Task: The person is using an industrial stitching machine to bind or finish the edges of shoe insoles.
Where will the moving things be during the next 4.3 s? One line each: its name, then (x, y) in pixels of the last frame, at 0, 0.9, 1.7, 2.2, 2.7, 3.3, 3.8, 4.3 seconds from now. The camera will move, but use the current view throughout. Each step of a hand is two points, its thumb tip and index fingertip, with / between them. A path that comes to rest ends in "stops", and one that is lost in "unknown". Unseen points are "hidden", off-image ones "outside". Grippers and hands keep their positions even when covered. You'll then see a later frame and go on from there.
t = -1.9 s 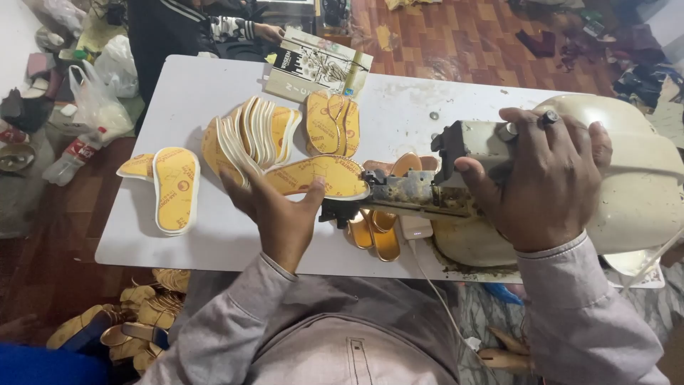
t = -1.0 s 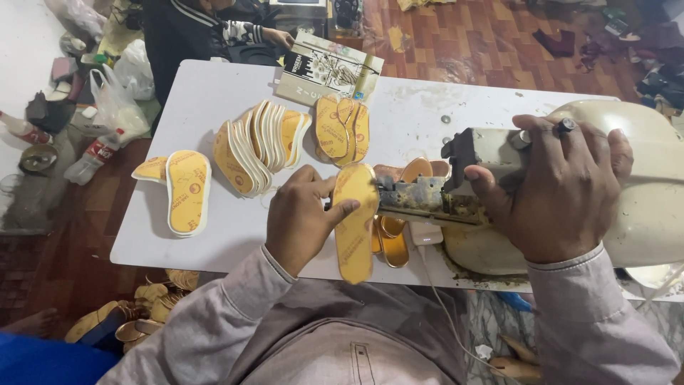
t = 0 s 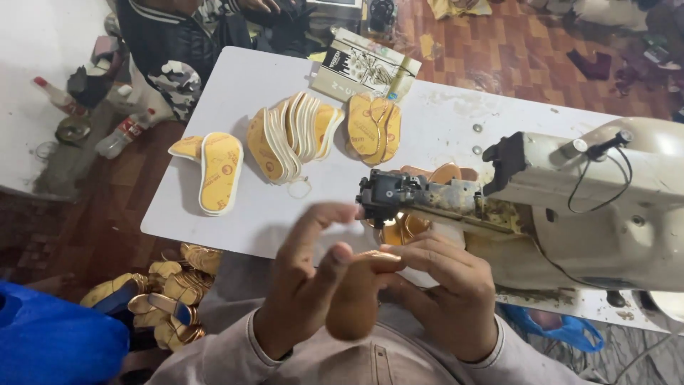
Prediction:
yellow insole with bronze edge binding: (358, 294) (394, 296) (394, 304) (397, 285) (407, 273) (381, 229) (377, 232) (360, 229)
left hand: (340, 247)/(354, 215) (410, 252)/(414, 251) (417, 314)/(447, 280) (399, 289)/(418, 259) (404, 271)/(399, 213) (401, 245)/(404, 229) (412, 252)/(416, 234) (397, 250)/(396, 229)
right hand: (371, 283)/(377, 255) (435, 282)/(433, 280) (455, 261)/(448, 259) (449, 262)/(445, 262) (475, 273)/(464, 264) (461, 264)/(448, 249) (464, 264)/(442, 262) outside

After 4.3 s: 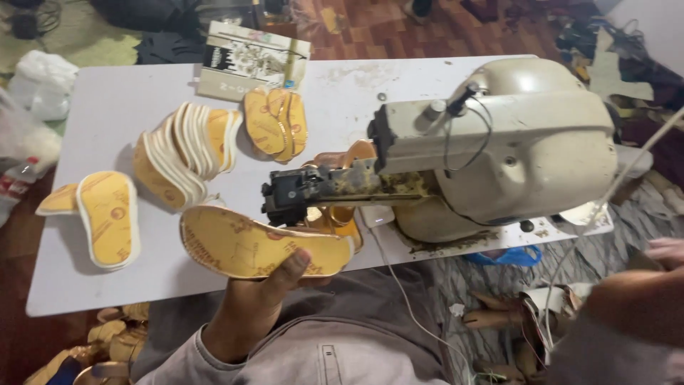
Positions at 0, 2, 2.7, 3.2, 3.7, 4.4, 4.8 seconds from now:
yellow insole with bronze edge binding: (265, 246) (293, 236) (249, 256) (230, 261) (233, 270) (228, 252) (228, 258)
left hand: (306, 256)/(307, 232) (313, 239)/(326, 224) (284, 254)/(294, 228) (266, 247)/(272, 215) (276, 259)/(282, 223) (260, 249)/(266, 217) (262, 256)/(260, 221)
right hand: (675, 269)/(661, 276) (626, 256)/(609, 245) (342, 254)/(319, 224) (326, 272)/(313, 239) (324, 261)/(307, 226) (314, 259)/(303, 228) (323, 249)/(319, 211)

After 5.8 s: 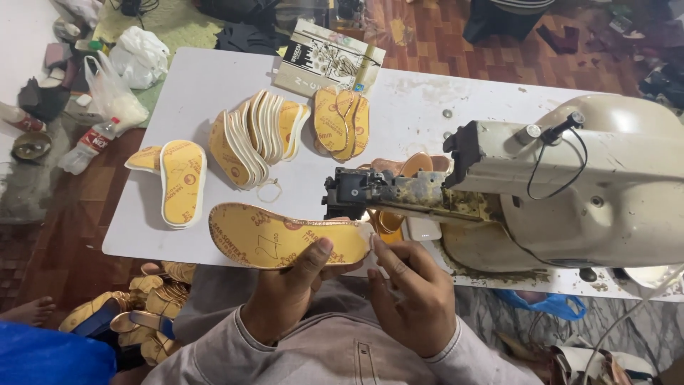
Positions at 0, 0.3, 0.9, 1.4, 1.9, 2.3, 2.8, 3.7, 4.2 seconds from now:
yellow insole with bronze edge binding: (291, 240) (291, 244) (299, 227) (298, 207) (328, 115) stops
small stack of white-rimmed yellow insoles: (183, 187) (183, 187) (183, 187) (183, 187) (183, 187) (183, 187) (183, 187) (198, 181) (196, 179)
yellow insole with white rim and red print: (145, 160) (145, 160) (145, 160) (145, 160) (145, 160) (135, 158) (135, 162) (204, 133) (204, 133)
left hand: (325, 243)/(338, 217) (335, 254)/(334, 225) (340, 240)/(339, 221) (340, 219)/(332, 197) (320, 87)/(306, 86) (207, 169)/(150, 146) (182, 165)/(138, 162) (225, 184)/(176, 158) (210, 171)/(162, 148)
right hand: (377, 269)/(375, 239) (382, 273)/(374, 247) (396, 262)/(386, 236) (389, 280)/(371, 261) (427, 265)/(419, 242) (413, 262)/(406, 243) (378, 268)/(367, 251) (378, 274)/(368, 252) (372, 279)/(361, 255)

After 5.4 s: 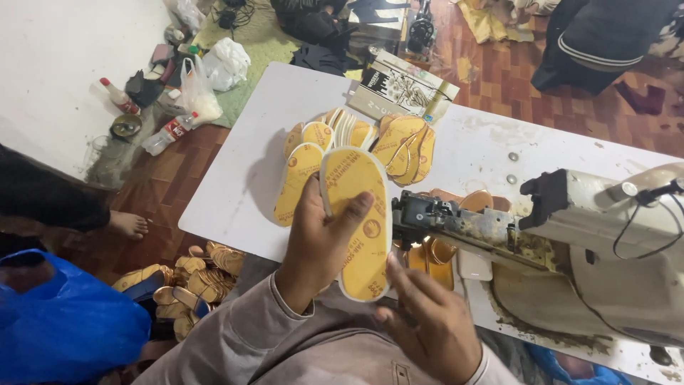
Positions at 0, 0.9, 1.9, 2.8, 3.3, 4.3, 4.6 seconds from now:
yellow insole with white foam rim: (358, 222) (424, 276) (402, 224) (453, 267) (439, 270) (438, 226) (438, 227)
left hand: (366, 196)/(356, 182) (422, 285)/(408, 283) (371, 190)/(379, 184) (454, 271)/(449, 243) (437, 279)/(424, 254) (420, 211)/(415, 207) (420, 211)/(416, 206)
right hand: (377, 313)/(388, 260) (441, 290)/(482, 253) (435, 293)/(442, 268) (469, 286)/(439, 279) (442, 278)/(436, 279) (592, 259)/(678, 166) (571, 244)/(634, 163)

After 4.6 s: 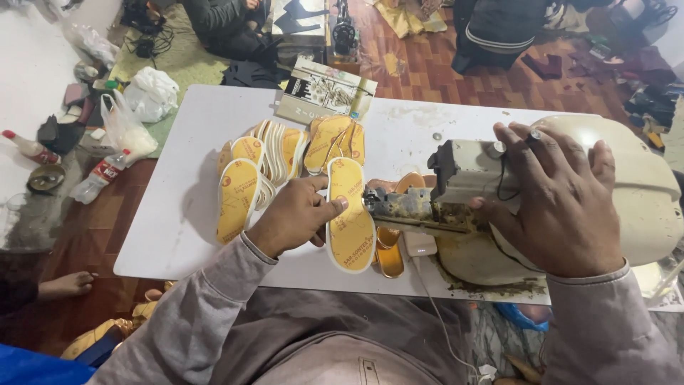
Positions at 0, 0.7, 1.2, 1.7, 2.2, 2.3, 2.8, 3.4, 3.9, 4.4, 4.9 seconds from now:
yellow insole with white foam rim: (348, 215) (355, 210) (352, 200) (344, 186) (327, 183) (322, 188) (321, 196) (317, 209) (340, 235) (354, 213) (344, 180)
left hand: (346, 204)/(344, 200) (356, 203)/(322, 204) (355, 188)/(336, 184) (345, 174)/(334, 178) (327, 173)/(319, 164) (323, 180)/(312, 187) (331, 185)/(290, 143) (354, 194)/(347, 189) (351, 214)/(335, 201) (352, 210)/(322, 179) (345, 177)/(338, 175)

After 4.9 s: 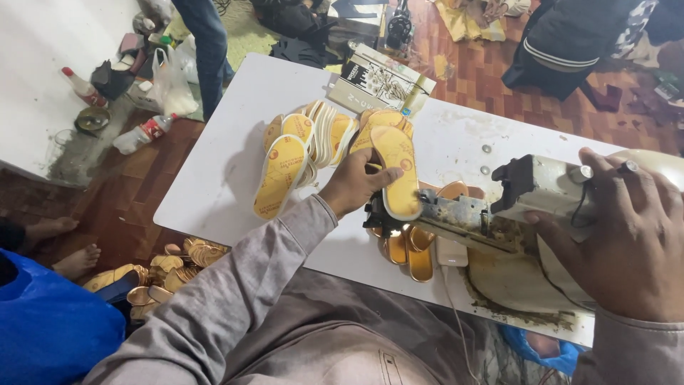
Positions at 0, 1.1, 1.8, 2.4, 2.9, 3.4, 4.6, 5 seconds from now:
yellow insole with white foam rim: (398, 173) (364, 185) (406, 241) (393, 181) (405, 304) (419, 276) (402, 236) (386, 248)
left hand: (401, 170)/(391, 167) (410, 189)/(405, 179) (416, 221)/(377, 216) (387, 163)/(392, 157) (437, 253)/(436, 280) (432, 257)/(442, 253) (408, 309)/(431, 257) (425, 268)/(430, 257)
right hand: (532, 214)/(586, 154) (531, 217)/(590, 152) (532, 214)/(588, 151) (543, 219)/(610, 155) (443, 264)/(442, 250) (452, 277)/(455, 271) (489, 270)/(474, 264) (484, 267)/(458, 262)

